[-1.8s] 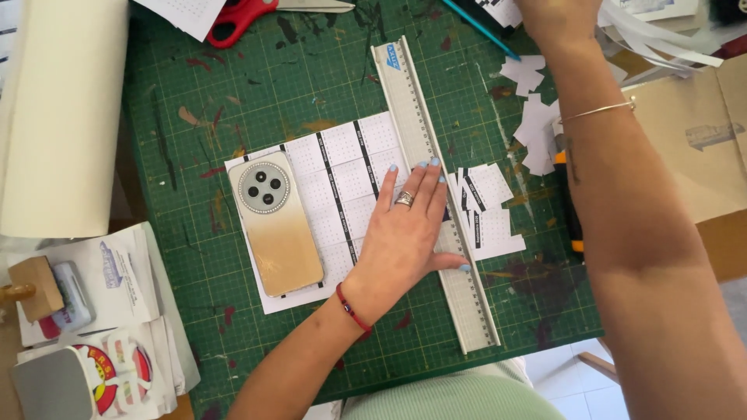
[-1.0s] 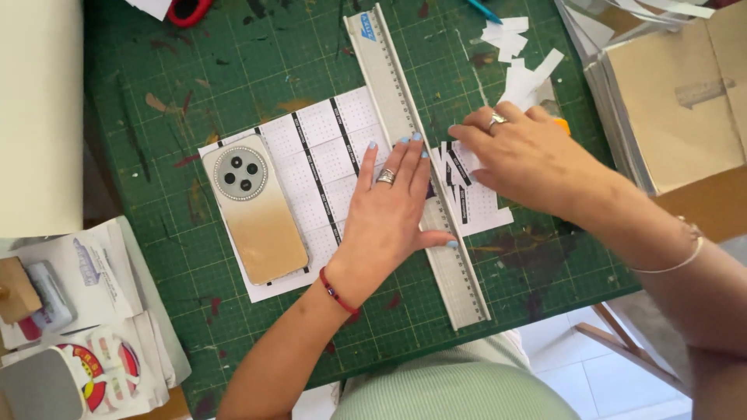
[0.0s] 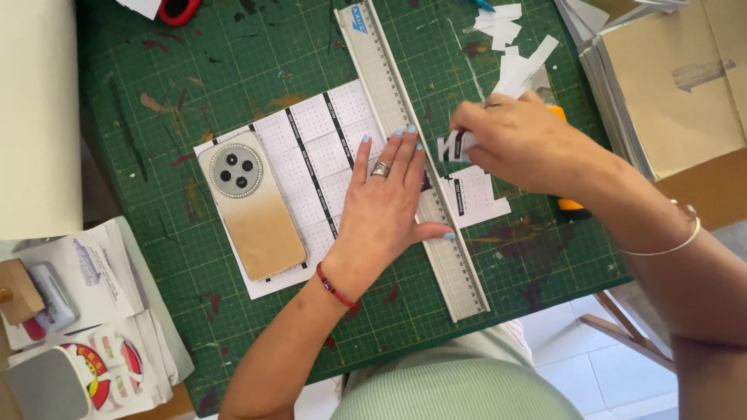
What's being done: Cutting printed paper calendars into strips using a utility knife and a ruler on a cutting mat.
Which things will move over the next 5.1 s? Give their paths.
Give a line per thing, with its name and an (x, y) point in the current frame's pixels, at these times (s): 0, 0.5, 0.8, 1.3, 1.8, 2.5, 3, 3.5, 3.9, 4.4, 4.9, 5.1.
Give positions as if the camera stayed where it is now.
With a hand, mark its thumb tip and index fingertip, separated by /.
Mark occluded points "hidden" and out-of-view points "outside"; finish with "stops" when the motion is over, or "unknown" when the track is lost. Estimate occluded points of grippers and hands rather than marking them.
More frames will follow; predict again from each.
small stack of cut calendar cards: (459, 146) (452, 131) (448, 114) stops
thin bunch of cut calendar cards: (472, 192) (472, 192) (472, 192) (463, 196) (469, 202) (476, 193) (480, 184) (485, 155) (475, 178) (474, 182) (481, 118) (453, 118)
right hand: (474, 147)/(465, 131) (470, 133)/(461, 114) (459, 134)/(453, 96) (477, 198)/(468, 176) (475, 205)/(469, 186) (483, 194)/(471, 180) (484, 182)/(474, 180) (491, 164)/(482, 160) (480, 175)/(471, 164) (478, 179)/(466, 166) (482, 118)/(477, 110) (456, 121)/(460, 95)

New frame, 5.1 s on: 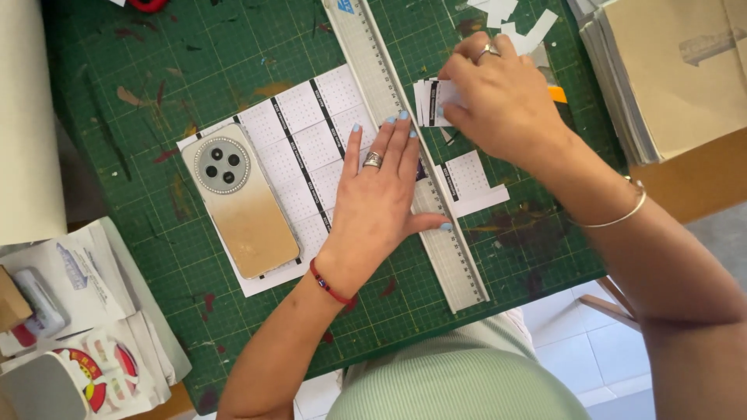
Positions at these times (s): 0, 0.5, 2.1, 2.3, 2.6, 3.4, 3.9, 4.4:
small stack of cut calendar cards: (431, 103) (434, 118) hidden hidden hidden hidden hidden hidden
thin bunch of cut calendar cards: (447, 102) (444, 118) hidden hidden hidden hidden hidden hidden
right hand: (450, 105)/(453, 77) (444, 120)/(444, 94) unknown

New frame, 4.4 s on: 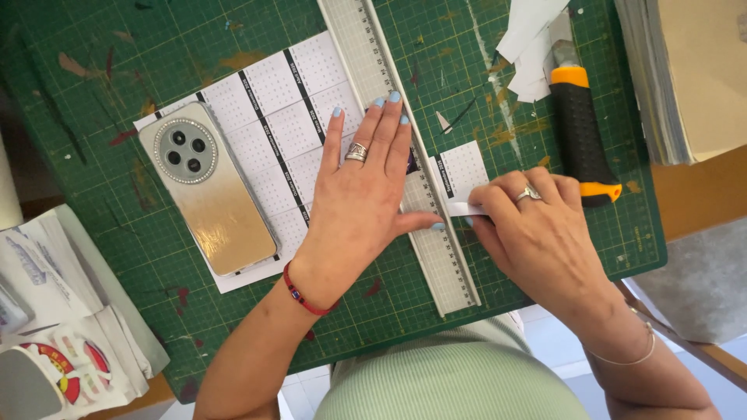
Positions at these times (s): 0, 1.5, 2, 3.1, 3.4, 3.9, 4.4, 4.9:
black and orange utility knife: (578, 123) (578, 123) (526, 258) (479, 272) (484, 273) (480, 277) (486, 277) (495, 286)
narrow white paper strip: (466, 209) (475, 199) (475, 199) (475, 199) (475, 199) (475, 199) (481, 213) (482, 253)
right hand: (478, 211)/(482, 204) (556, 174)/(600, 124) (543, 304)/(547, 251) (509, 322)/(490, 273) (500, 318)/(496, 267) (504, 326)/(489, 277) (501, 328)/(496, 276) (508, 330)/(505, 277)

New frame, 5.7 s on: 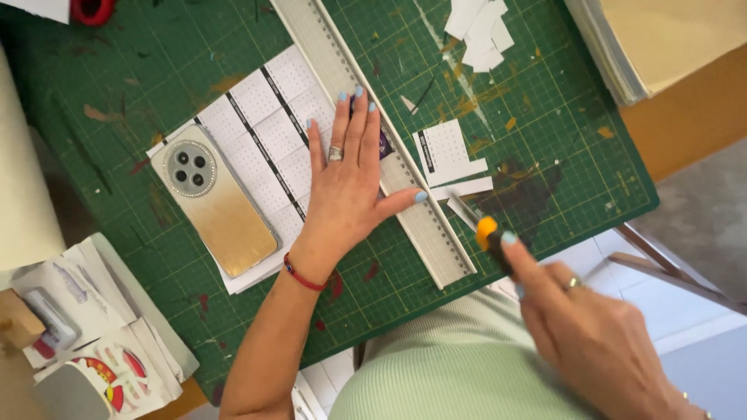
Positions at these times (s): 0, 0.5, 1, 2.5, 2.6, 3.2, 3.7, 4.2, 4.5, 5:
black and orange utility knife: (502, 254) (561, 132) stops
calendar card with white tab: (444, 149) (444, 149) (445, 151) (438, 169) (437, 165) (455, 111) (434, 106) stops
left hand: (423, 194)/(376, 112) (422, 197)/(374, 112) (422, 196)/(374, 113) (407, 179)/(408, 175) (401, 179)/(406, 176) (324, 162)/(334, 137) (391, 185)/(361, 128) (386, 181)/(353, 124) (386, 174)/(336, 109) (389, 173)/(336, 112)
right hand: (534, 297)/(521, 245) (541, 161)/(527, 121) (457, 160)/(447, 118) (431, 167)/(436, 163) (436, 163)/(437, 163) (466, 116)/(468, 77) (446, 108)/(444, 51) (442, 113)/(457, 53) (422, 198)/(458, 203) (424, 188)/(447, 208)

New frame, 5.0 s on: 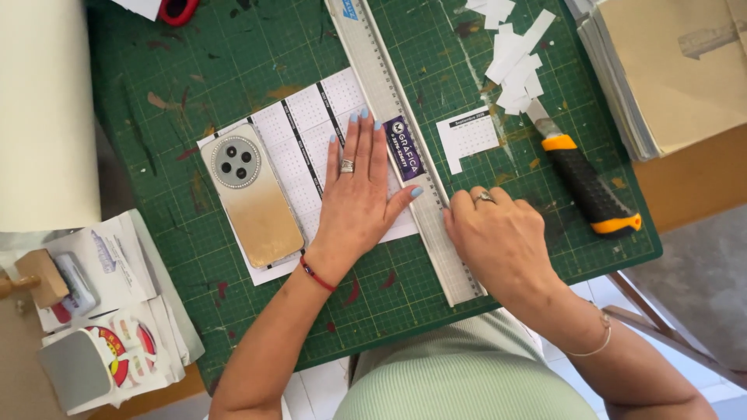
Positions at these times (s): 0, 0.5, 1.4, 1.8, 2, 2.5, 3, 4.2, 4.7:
long metal ruler: (405, 148) (429, 157) (442, 160) stops
left hand: (420, 189)/(381, 127) (422, 195)/(382, 127) (455, 182)/(445, 122) (455, 181)/(449, 121) (456, 180)/(450, 121) stops
right hand: (450, 207)/(471, 228) (479, 206)/(496, 239) (495, 215)/(508, 250) (493, 217)/(507, 250) (493, 218)/(502, 248) stops

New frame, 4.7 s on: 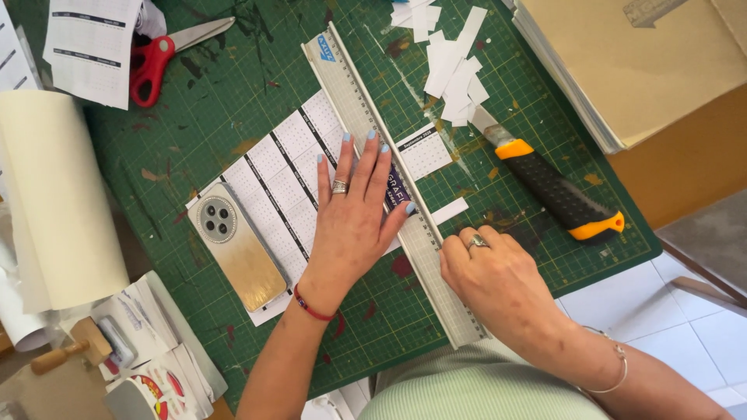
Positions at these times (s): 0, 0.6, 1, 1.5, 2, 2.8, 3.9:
black and orange utility knife: (545, 181) (520, 171) (438, 188) (409, 182) (415, 188) (431, 217) hidden
calendar card with white tab: (425, 153) (425, 153) (425, 153) (425, 153) (425, 153) (425, 153) (430, 177)
left hand: (410, 204)/(388, 151) (411, 206)/(394, 167) (411, 208)/(388, 169) (410, 209)/(385, 173) (415, 209)/(384, 171) (420, 208)/(383, 168) (393, 262)/(389, 236)
right hand: (447, 245)/(465, 271) (527, 197)/(518, 144) (475, 221)/(442, 167) (449, 219)/(423, 174) (465, 234)/(431, 186) (484, 265)/(446, 216) (446, 197)/(432, 161)

